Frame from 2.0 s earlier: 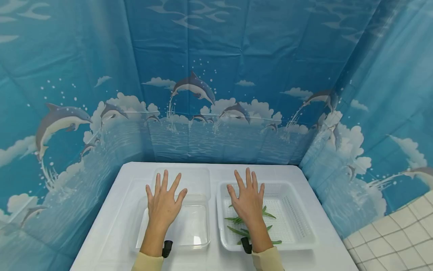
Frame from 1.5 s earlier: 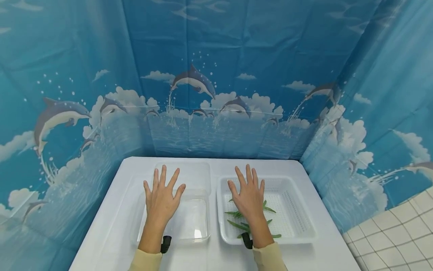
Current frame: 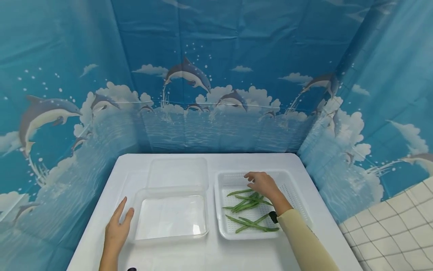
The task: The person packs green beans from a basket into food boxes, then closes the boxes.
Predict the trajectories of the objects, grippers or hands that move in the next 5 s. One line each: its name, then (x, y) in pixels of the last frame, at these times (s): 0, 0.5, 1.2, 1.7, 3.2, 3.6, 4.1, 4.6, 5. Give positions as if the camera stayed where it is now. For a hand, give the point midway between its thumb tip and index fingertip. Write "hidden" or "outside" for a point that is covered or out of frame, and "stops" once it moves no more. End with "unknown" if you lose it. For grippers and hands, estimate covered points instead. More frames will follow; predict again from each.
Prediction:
green bean: (253, 199) (253, 199) (252, 198) (252, 200) (220, 181) (199, 182) (178, 195) (175, 208) (178, 214)
right hand: (252, 182) (250, 190) (251, 197) (252, 200) (225, 172) (204, 173) (180, 188) (174, 205) (178, 212)

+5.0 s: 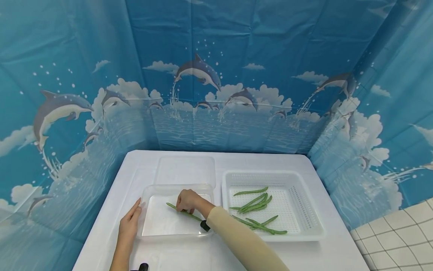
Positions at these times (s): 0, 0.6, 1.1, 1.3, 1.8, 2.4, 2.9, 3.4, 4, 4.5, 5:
right hand: (185, 210) (186, 213) (186, 214) (186, 212) (185, 195) (200, 184) (220, 180) (238, 178) (252, 182) (255, 188) (257, 189)

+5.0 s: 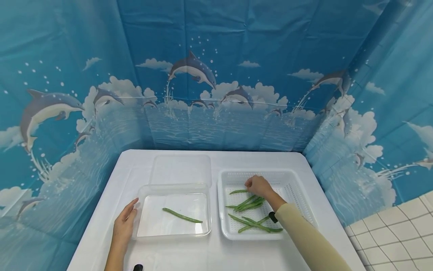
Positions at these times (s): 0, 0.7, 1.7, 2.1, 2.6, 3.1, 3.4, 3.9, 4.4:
green bean: (246, 190) (247, 193) (242, 193) (236, 187) (217, 182) (194, 187) (183, 193) (180, 202) (181, 207)
right hand: (253, 188) (253, 193) (248, 192) (242, 185) (223, 180) (201, 184) (189, 191) (185, 203) (187, 208)

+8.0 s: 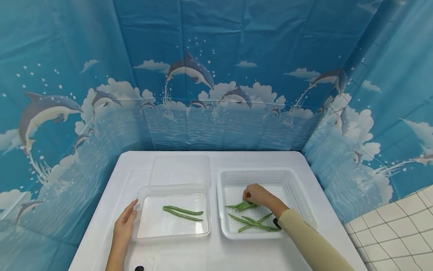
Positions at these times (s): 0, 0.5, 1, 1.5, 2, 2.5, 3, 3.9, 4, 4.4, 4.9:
green bean: (248, 201) (245, 201) (240, 192) (216, 184) (186, 190) (173, 203) (178, 212) (178, 220) stops
right hand: (251, 201) (251, 200) (245, 190) (222, 182) (192, 188) (179, 201) (182, 211) (182, 207) (181, 203) (197, 185) (223, 181)

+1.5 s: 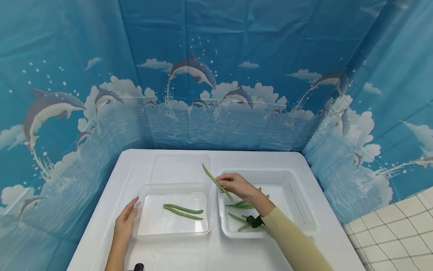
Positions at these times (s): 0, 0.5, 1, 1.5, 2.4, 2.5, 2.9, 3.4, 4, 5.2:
green bean: (217, 183) (187, 188) (175, 201) (178, 211) (179, 219) stops
right hand: (223, 182) (193, 187) (180, 200) (182, 210) (182, 206) (182, 201) (198, 184) (224, 180) (245, 189) (251, 201)

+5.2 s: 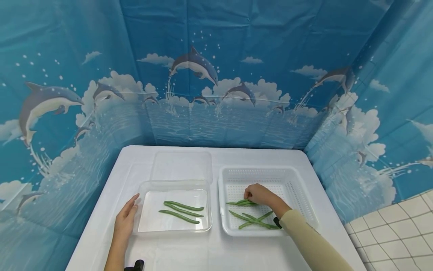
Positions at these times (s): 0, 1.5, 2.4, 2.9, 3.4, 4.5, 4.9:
green bean: (249, 199) (223, 185) (174, 200) (177, 210) (178, 217) (179, 222) (179, 222)
right hand: (252, 199) (226, 179) (176, 198) (179, 209) (183, 214) (203, 184) (229, 182)

